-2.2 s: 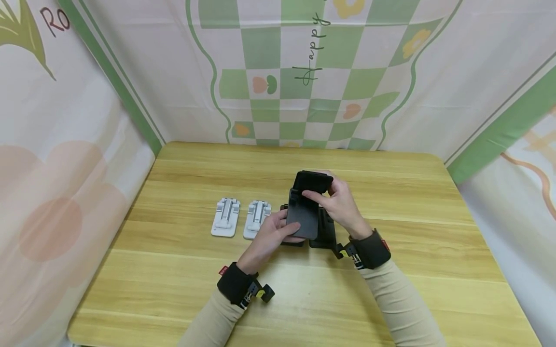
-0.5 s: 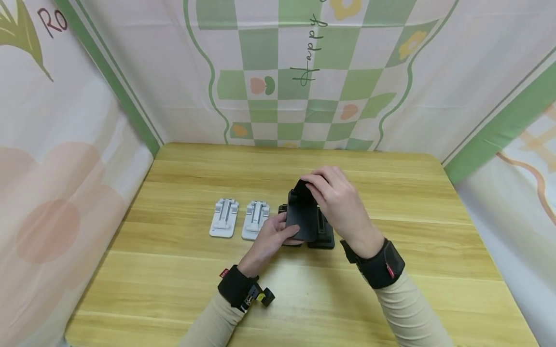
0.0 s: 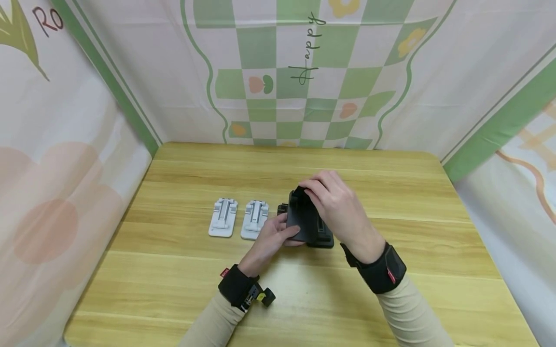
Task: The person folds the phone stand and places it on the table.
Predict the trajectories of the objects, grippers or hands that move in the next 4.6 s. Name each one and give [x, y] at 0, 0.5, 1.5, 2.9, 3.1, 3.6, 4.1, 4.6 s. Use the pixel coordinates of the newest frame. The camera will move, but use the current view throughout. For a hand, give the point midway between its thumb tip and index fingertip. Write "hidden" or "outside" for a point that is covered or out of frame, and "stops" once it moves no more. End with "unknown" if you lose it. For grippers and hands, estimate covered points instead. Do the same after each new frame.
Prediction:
black folding phone stand: [303, 214] [302, 217] [297, 208] [294, 203] stops
left hand: [310, 221] [311, 223] [307, 216] [302, 211] stops
right hand: [313, 188] [313, 196] [303, 215] [294, 223] [301, 206] [320, 181] [311, 193] [311, 193]

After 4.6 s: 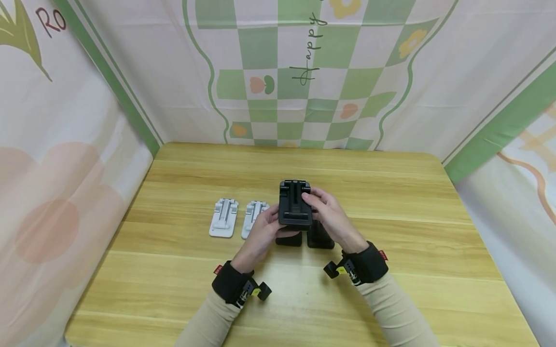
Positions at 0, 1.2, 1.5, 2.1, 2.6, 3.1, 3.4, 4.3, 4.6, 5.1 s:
black folding phone stand: [295, 204] [295, 206] [296, 206] [296, 207] [295, 208] [299, 208] [310, 207] [346, 218] [349, 223] [350, 226]
left hand: [302, 209] [295, 198] [295, 198] [295, 201] [294, 202] [295, 202] [289, 202] [281, 202] stops
right hand: [311, 193] [313, 195] [313, 195] [313, 196] [312, 198] [316, 197] [328, 197] [367, 207] [369, 211] [370, 214]

